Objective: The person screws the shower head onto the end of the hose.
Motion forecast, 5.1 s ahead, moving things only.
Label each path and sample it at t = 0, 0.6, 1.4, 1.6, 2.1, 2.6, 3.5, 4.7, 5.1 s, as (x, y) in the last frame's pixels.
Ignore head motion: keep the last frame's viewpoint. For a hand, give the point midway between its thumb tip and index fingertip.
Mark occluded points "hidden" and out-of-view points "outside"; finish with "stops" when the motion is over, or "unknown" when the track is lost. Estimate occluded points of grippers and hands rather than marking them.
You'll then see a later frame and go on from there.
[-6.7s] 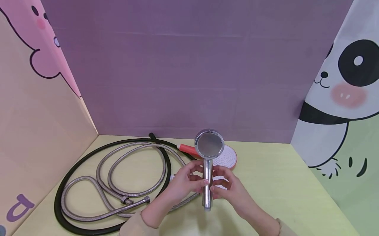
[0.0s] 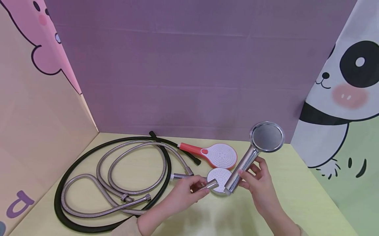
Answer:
left hand: (204, 187) (206, 186) (207, 184) (207, 184) (207, 184) (207, 184) (209, 179) stops

